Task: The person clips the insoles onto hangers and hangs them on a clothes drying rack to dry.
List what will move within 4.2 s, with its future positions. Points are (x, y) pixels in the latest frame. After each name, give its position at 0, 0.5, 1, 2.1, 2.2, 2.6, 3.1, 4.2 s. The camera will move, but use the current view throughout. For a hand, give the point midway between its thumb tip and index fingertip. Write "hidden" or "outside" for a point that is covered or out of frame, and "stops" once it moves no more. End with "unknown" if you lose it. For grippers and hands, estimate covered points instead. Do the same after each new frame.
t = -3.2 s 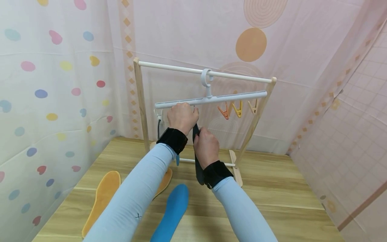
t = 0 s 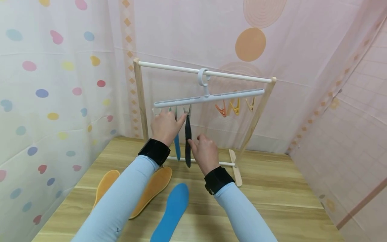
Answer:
left hand: (172, 121) (170, 128) (169, 134) (166, 156) (166, 157) (164, 167) (157, 186) (127, 188)
right hand: (184, 140) (188, 144) (192, 148) (200, 165) (200, 167) (203, 177) (204, 189) (205, 197)

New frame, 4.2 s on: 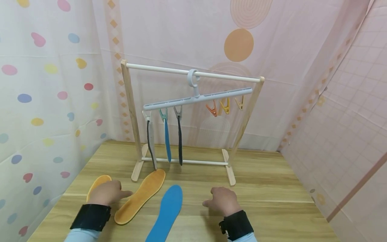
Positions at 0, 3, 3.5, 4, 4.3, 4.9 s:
orange insole: (97, 184) hidden hidden hidden (103, 191) (111, 178)

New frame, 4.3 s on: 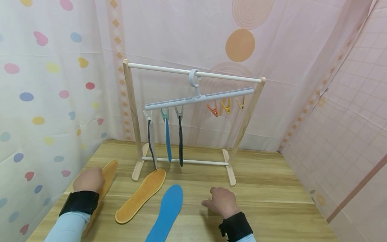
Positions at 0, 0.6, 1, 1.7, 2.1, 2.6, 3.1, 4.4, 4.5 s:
orange insole: (104, 190) (112, 178) (119, 172) (130, 173) (139, 169) (150, 164) (158, 165) (175, 163) (176, 162)
left hand: (93, 177) (101, 169) (110, 165) (125, 163) (132, 164) (142, 163) (151, 162) (169, 156) (170, 155)
right hand: (198, 197) (198, 197) (198, 196) (198, 196) (198, 196) (198, 194) (199, 194) (200, 187) (200, 186)

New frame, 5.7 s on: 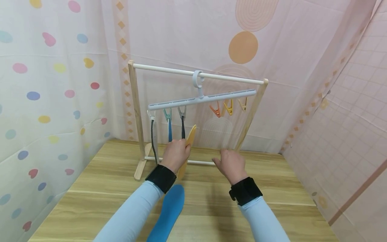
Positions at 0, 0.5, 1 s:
right hand: (208, 158) (210, 143) (210, 128)

